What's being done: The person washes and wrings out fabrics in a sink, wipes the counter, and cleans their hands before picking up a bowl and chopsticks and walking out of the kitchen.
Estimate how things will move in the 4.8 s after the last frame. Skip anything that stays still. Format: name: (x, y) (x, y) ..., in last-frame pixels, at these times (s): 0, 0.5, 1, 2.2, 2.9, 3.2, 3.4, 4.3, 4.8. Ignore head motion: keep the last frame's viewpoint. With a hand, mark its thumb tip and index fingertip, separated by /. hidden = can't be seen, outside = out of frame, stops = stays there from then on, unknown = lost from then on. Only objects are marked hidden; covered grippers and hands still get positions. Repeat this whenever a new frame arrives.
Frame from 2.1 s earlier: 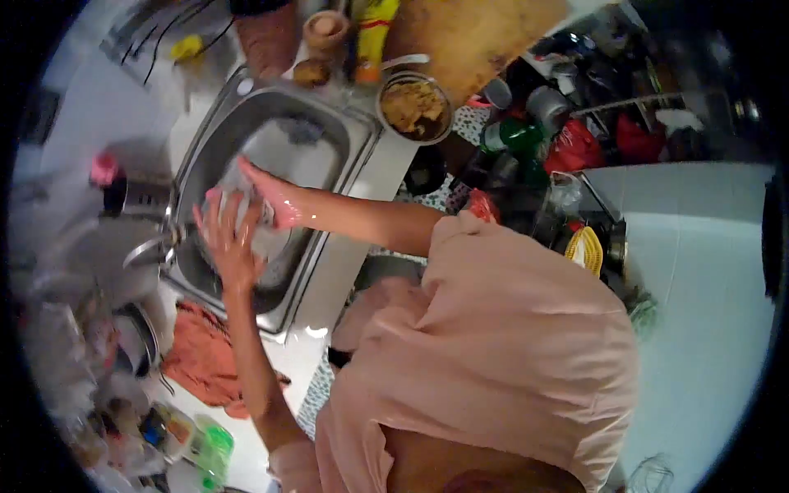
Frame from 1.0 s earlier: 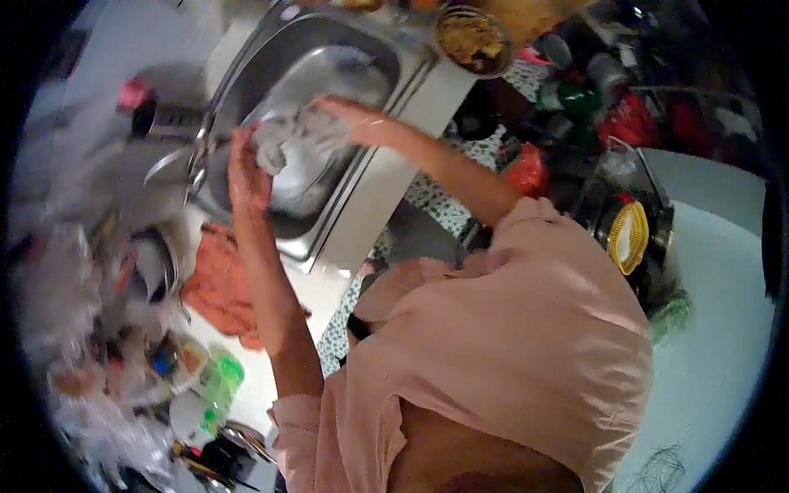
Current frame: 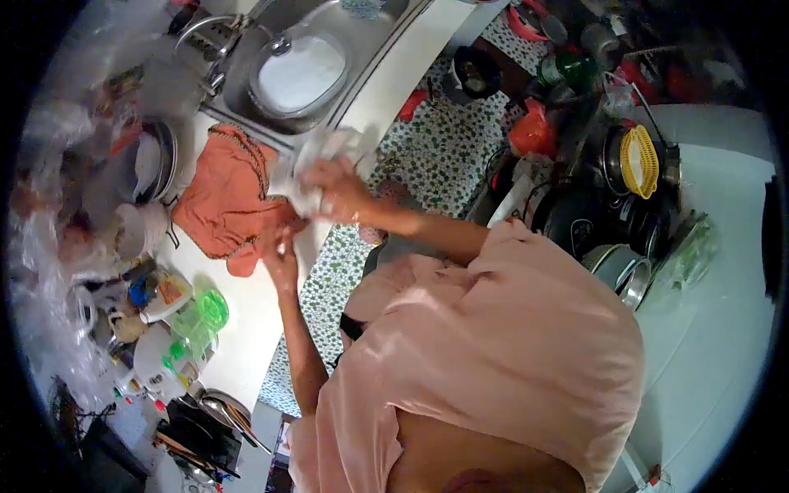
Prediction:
white dishcloth: (327, 166) (292, 183) (263, 197) (226, 424) (262, 489) outside outside (234, 487) outside
orange cloth: (231, 200) (225, 197) (219, 195) (202, 355) hidden hidden hidden hidden hidden
left hand: (292, 227)/(277, 212) (254, 214)/(238, 202) (235, 240)/(228, 233) (362, 426)/(362, 422) (375, 416)/(374, 412) (358, 445)/(358, 442) (362, 458)/(362, 456) (345, 468)/(344, 465) (324, 488)/(325, 486)
right hand: (318, 208)/(309, 182) (409, 22)/(414, 4) (319, 208)/(298, 187) (235, 394)/(220, 396) (256, 460)/(250, 453) outside (258, 492)/(252, 490) (231, 470)/(223, 473) outside

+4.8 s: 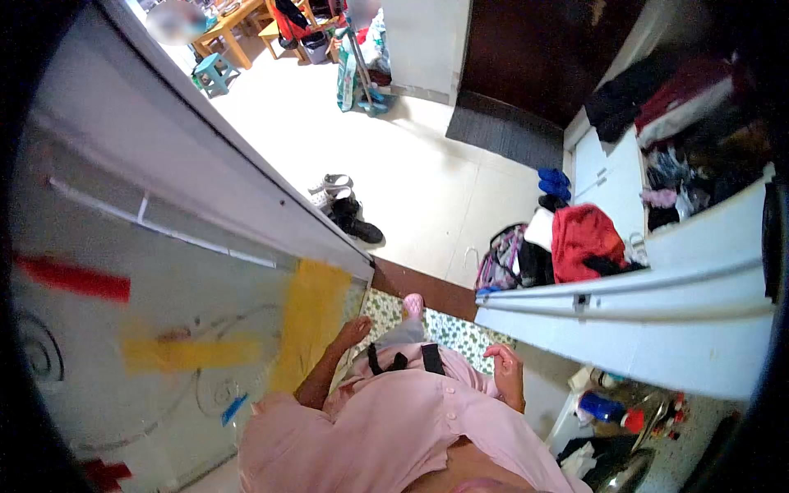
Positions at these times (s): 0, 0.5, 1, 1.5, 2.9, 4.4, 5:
left hand: (370, 326)/(370, 322) (277, 16)/(280, 1) outside outside (438, 82)/(440, 86) (461, 426)/(461, 424) (443, 480)/(445, 475)
right hand: (501, 355)/(493, 353) (491, 201)/(490, 201) (365, 18)/(362, 19) (315, 31)/(314, 35) (333, 84)/(334, 89) (351, 359)/(349, 356) outside

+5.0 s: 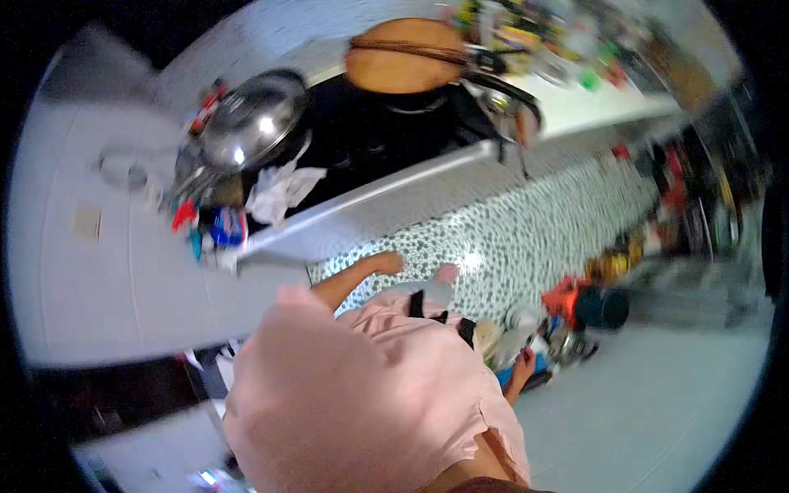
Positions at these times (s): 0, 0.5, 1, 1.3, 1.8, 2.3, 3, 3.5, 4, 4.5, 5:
white bowl: hidden hidden hidden hidden hidden hidden hidden hidden (559, 21) (571, 18) (631, 60)
left hand: (401, 273)/(398, 272) (623, 214)/(625, 212) (667, 183)/(666, 182) (674, 170)/(672, 167) (652, 134)/(649, 136) (629, 130)/(628, 132) (626, 131)/(626, 136) (627, 78)/(626, 84) (561, 18)/(556, 21) (576, 22)/(569, 21) (629, 60)/(621, 54)
right hand: (518, 354)/(523, 347) (589, 212)/(599, 201) (647, 185)/(657, 184) (650, 173)/(656, 173) (716, 190)/(711, 185) (727, 213)/(723, 208) (713, 183)/(710, 182) (683, 135)/(682, 134) (672, 119)/(671, 119) (667, 115)/(665, 115) (657, 77)/(653, 73)

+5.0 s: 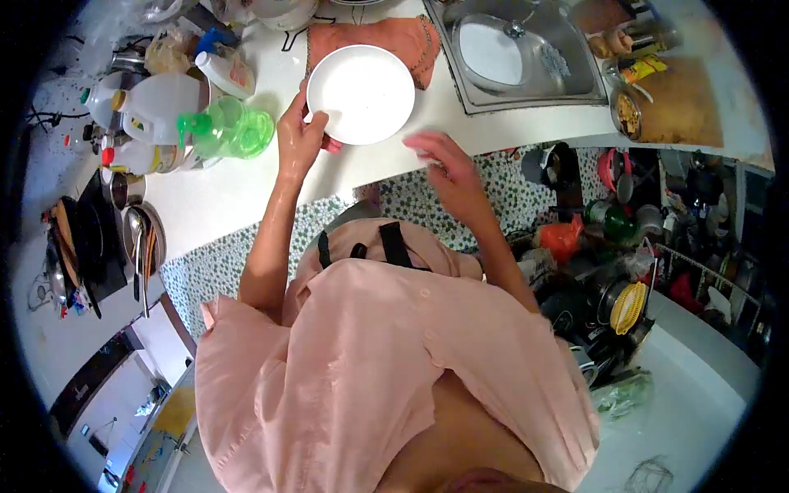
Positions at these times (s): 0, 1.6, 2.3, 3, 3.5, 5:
white bowl: (360, 94) (528, 44) (422, 60) (431, 97) (393, 98) (242, 391)
left hand: (321, 115)/(316, 88) (346, 173)/(349, 161) (388, 120)/(374, 107) (439, 139)/(396, 107) (396, 136)/(359, 115) (256, 401)/(253, 403)
right hand: (431, 163)/(419, 146) (542, 92)/(540, 72) (451, 107)/(447, 95) (438, 70)/(448, 42) (495, 54)/(485, 40) (29, 199)/(27, 195)

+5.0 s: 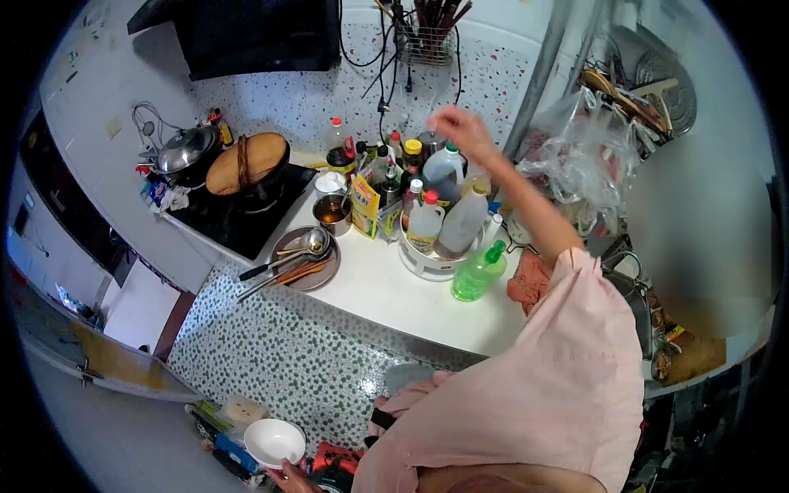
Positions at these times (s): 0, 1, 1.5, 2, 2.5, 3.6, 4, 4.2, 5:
white bowl: (274, 442) (175, 365) (139, 330) (133, 320) (127, 322) (74, 290) (56, 281) (51, 289) (45, 350)
brown wooden chopsticks: hidden hidden (278, 275) (269, 268) hidden (65, 249) (58, 253) (61, 243) (30, 307)
left hand: (284, 462)/(271, 460) (171, 376)/(178, 378) (130, 339)/(138, 343) (124, 329)/(130, 330) (119, 333)/(126, 333) (71, 293)/(75, 299) (54, 284)/(57, 288) (51, 292)/(53, 295) (44, 349)/(47, 353)
right hand: (433, 128)/(429, 123) (275, 270)/(276, 273) (286, 279)/(281, 269) (265, 282)/(264, 274) (183, 263)/(186, 259) (65, 249)/(64, 250) (60, 250)/(56, 254) (62, 244)/(60, 244) unknown

